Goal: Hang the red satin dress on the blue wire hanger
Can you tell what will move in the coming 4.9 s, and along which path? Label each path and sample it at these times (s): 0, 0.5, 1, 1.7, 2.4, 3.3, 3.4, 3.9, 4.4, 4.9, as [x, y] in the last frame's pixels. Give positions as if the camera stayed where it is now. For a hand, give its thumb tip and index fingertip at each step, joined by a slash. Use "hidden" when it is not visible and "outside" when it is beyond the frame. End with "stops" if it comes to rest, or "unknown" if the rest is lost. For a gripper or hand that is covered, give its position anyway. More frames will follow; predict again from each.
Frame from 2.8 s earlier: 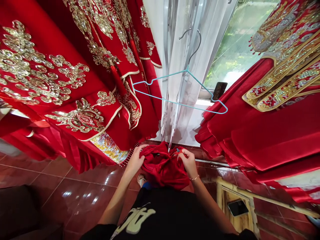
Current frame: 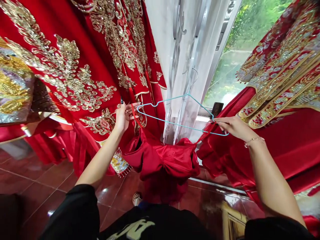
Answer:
red satin dress: [164, 163] [165, 162] [167, 163] [169, 163] [170, 157] [174, 149] [174, 150] [168, 156] stops
right hand: [217, 122]/[209, 123] [213, 122]/[207, 123] [210, 123]/[203, 121] [202, 150]/[202, 148] [205, 139]/[206, 138] unknown

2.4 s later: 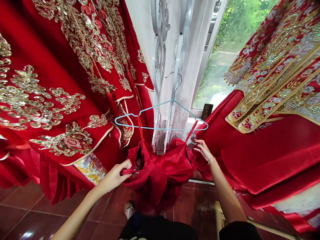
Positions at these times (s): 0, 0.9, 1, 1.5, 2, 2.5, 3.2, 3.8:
red satin dress: [160, 171] [164, 158] [165, 160] [158, 168] [157, 169] [157, 169] [158, 163] [160, 160]
left hand: [131, 172]/[126, 172] [140, 164]/[134, 165] [132, 163]/[128, 166] [122, 153]/[123, 153] [118, 153]/[113, 155] [118, 151]/[115, 151] [121, 114]/[114, 112] [119, 111]/[111, 107]

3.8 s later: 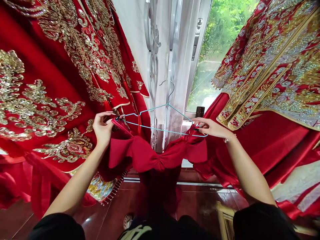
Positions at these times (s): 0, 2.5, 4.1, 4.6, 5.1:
left hand: [117, 118]/[108, 115] [137, 118]/[131, 115] unknown
right hand: [194, 130]/[187, 122] [202, 121]/[193, 122] unknown

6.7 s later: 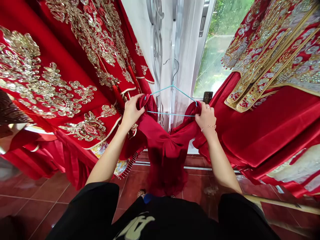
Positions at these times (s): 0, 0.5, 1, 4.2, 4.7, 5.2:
red satin dress: [167, 147] [168, 146] [168, 143] [172, 174] [173, 174] [174, 171]
left hand: [144, 107]/[144, 95] [141, 105]/[145, 94] [133, 100]/[137, 97] [153, 195]/[151, 191] [152, 180]/[150, 178] [152, 162]/[148, 163]
right hand: [199, 114]/[198, 105] [202, 112]/[199, 105] [211, 114]/[214, 114] [184, 160]/[191, 157] [188, 159]/[194, 157] [197, 158]/[202, 156]

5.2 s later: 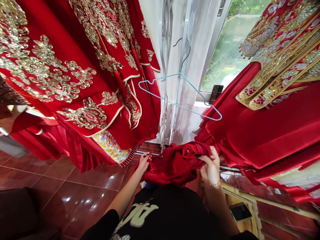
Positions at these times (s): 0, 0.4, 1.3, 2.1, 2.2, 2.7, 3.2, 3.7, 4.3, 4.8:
red satin dress: [174, 165] [175, 165] [174, 165] [168, 165] [168, 165] [169, 166] [167, 165] [169, 161] [168, 143] [169, 145]
left hand: [152, 154]/[149, 155] [153, 155]/[149, 158] [173, 156]/[170, 157] [151, 148]/[151, 151] [146, 146]/[144, 150] [142, 150]/[140, 156] [141, 154]/[142, 156] [142, 146]/[141, 145] [123, 101]/[124, 102] [126, 98]/[127, 98]
right hand: [199, 156]/[205, 154] [200, 154]/[207, 154] [194, 154]/[198, 150] [195, 152]/[190, 144] [199, 152]/[195, 143] [200, 154]/[197, 146] [198, 154]/[195, 148] [216, 142]/[216, 134] [224, 110]/[226, 101] [215, 109]/[213, 101]

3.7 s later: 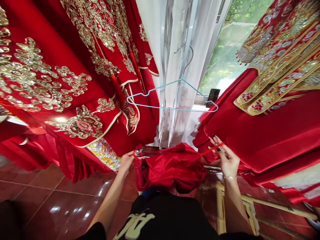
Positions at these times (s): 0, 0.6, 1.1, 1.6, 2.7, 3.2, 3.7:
red satin dress: [170, 169] [169, 151] [170, 153] [169, 154] [169, 157] [169, 153] [170, 152]
left hand: [141, 153]/[140, 152] [121, 107]/[121, 107] [124, 104]/[125, 103] [131, 107]/[130, 107] [128, 106]/[136, 90] [153, 156]/[151, 155] [140, 151]/[139, 152]
right hand: [218, 148]/[217, 140] [225, 116]/[226, 107] [216, 115]/[213, 107] [205, 111]/[206, 107] [212, 111]/[213, 96] [199, 137]/[201, 135] [208, 139]/[211, 138]

